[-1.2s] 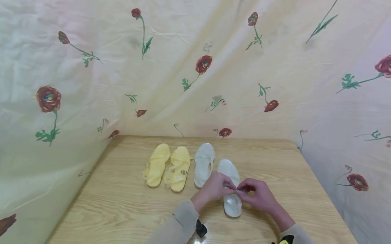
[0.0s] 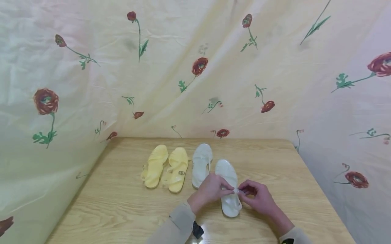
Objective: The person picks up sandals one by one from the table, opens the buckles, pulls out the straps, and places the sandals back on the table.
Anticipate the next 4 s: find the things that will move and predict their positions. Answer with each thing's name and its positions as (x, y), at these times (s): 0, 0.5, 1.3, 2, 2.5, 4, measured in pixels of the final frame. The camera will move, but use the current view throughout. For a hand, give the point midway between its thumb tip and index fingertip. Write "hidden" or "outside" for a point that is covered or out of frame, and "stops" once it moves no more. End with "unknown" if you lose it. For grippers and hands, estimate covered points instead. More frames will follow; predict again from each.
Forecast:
white sandal: (228, 188) (227, 188) (229, 188) (228, 189) (228, 189) (224, 168)
left hand: (240, 191) (240, 190) (239, 192) (235, 181) (235, 176) (237, 176)
right hand: (245, 192) (245, 192) (246, 193) (246, 193) (245, 192) (262, 191)

